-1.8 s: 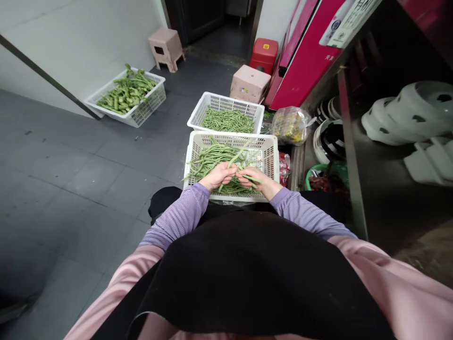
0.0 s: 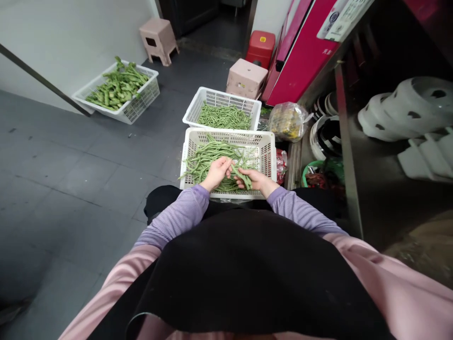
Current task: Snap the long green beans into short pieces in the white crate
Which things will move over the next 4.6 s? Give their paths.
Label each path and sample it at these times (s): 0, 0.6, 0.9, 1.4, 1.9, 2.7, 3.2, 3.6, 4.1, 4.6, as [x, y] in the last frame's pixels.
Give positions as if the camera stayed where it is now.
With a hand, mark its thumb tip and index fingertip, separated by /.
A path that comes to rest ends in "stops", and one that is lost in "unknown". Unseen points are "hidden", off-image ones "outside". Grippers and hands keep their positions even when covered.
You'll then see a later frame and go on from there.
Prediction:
bunch of long green beans: [236, 173] [248, 180] [245, 187] [252, 162] hidden hidden hidden hidden hidden hidden
left hand: [236, 162]/[234, 168] [249, 186]/[248, 189] [241, 182]/[239, 186] [225, 175]/[225, 180] [233, 184]/[234, 183] [235, 187]/[237, 187] [236, 188]/[238, 188] [236, 187]/[238, 187] [244, 155]/[248, 166] [235, 160]/[240, 158]
right hand: [240, 169]/[240, 172] [242, 160]/[245, 169] [232, 176]/[239, 183] [240, 154]/[246, 159] unknown

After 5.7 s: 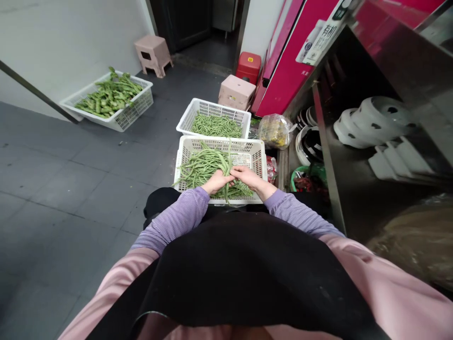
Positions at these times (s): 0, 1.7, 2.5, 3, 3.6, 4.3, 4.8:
bunch of long green beans: [226, 170] [203, 154] [230, 180] [231, 179] [217, 169] [218, 161] [225, 174]
left hand: [241, 177]/[237, 178] [215, 157]/[214, 160] [230, 186]/[229, 182] [229, 186]/[228, 188] [219, 152]/[225, 155] [232, 165]/[228, 167] [235, 167]/[229, 171]
right hand: [228, 170]/[231, 177] [252, 158]/[253, 163] [228, 173]/[236, 175] unknown

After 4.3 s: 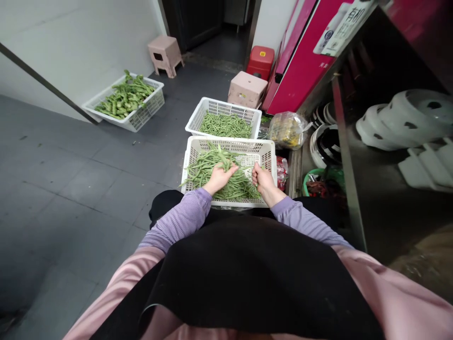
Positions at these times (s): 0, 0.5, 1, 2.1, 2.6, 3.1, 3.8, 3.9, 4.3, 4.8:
bunch of long green beans: [224, 162] [231, 176] [225, 173] [228, 170] [218, 169] [217, 168] [227, 171] [227, 170] [238, 170] [224, 169]
left hand: [239, 167]/[234, 169] [242, 169]/[236, 173] [231, 158]/[228, 163] [229, 162]/[225, 165] [220, 151]/[219, 154] [223, 162]/[223, 162] [236, 173]/[231, 171] [235, 172]/[232, 169] [238, 174]/[235, 172] [235, 169]/[230, 167]
right hand: [253, 159]/[255, 171] [240, 175]/[242, 181] [238, 181]/[238, 186] [229, 173]/[236, 176] [237, 187]/[240, 190] [247, 169]/[249, 174] [242, 171]/[244, 178] [238, 175]/[243, 182] [249, 162]/[253, 170] [237, 172]/[243, 178]

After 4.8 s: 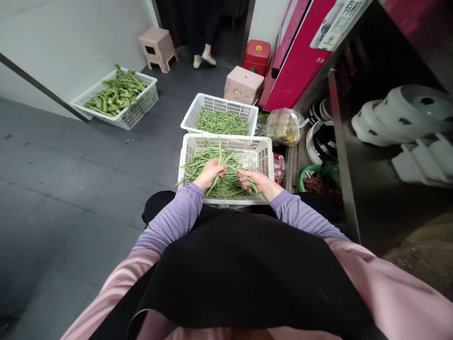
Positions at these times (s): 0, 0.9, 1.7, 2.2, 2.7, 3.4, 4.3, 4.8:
bunch of long green beans: [222, 168] [232, 170] [213, 169] [209, 155] [221, 161] [229, 169] [222, 164] [230, 170]
left hand: [232, 168]/[228, 167] [239, 176]/[234, 176] [215, 153]/[213, 157] [219, 154]/[215, 157] [231, 160]/[227, 157] [240, 170]/[232, 173] [232, 162]/[227, 165] [234, 172]/[229, 173]
right hand: [234, 171]/[240, 177] [233, 171]/[235, 176] [225, 182]/[232, 182] [242, 167]/[246, 171] unknown

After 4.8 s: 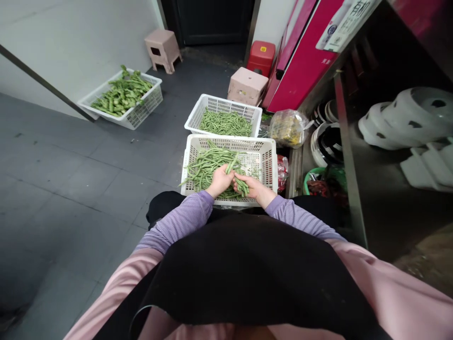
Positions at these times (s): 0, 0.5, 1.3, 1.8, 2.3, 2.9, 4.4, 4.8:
bunch of long green beans: [232, 170] [210, 164] [220, 171] [239, 192] [222, 174] [219, 176] [226, 183] [228, 182]
left hand: [236, 172]/[232, 174] [219, 156]/[215, 158] [231, 171]/[226, 177] [249, 197]/[240, 195] [233, 177]/[230, 179] [233, 171]/[227, 176] [228, 166]/[234, 164] [235, 172]/[238, 166]
right hand: [233, 173]/[233, 175] [248, 121]/[239, 126] [244, 167]/[248, 175] [243, 191]/[246, 193] [239, 187]/[245, 194] [235, 206]/[243, 209] [231, 179]/[233, 179] [229, 179]/[232, 180]

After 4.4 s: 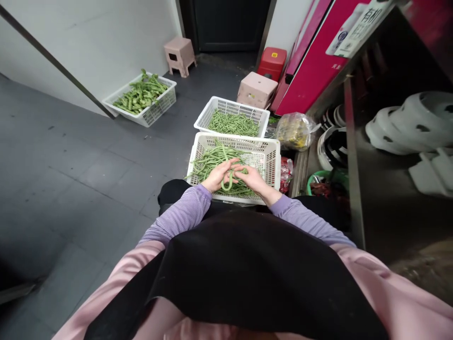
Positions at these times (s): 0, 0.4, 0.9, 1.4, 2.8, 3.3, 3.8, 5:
bunch of long green beans: [229, 177] [231, 177] [221, 170] [225, 175] [244, 187] [259, 166] hidden hidden
left hand: [232, 161]/[238, 160] [237, 166]/[241, 162] [223, 154]/[226, 161] [220, 156]/[225, 162] [242, 178]/[243, 183] [234, 183]/[234, 186] [232, 187]/[234, 188] [237, 160]/[240, 158]
right hand: [233, 174]/[236, 174] [232, 174]/[235, 175] [254, 181]/[250, 180] [232, 191]/[236, 193] [243, 175]/[245, 180] [247, 152]/[252, 156] [232, 146]/[231, 146] [244, 179]/[248, 177]

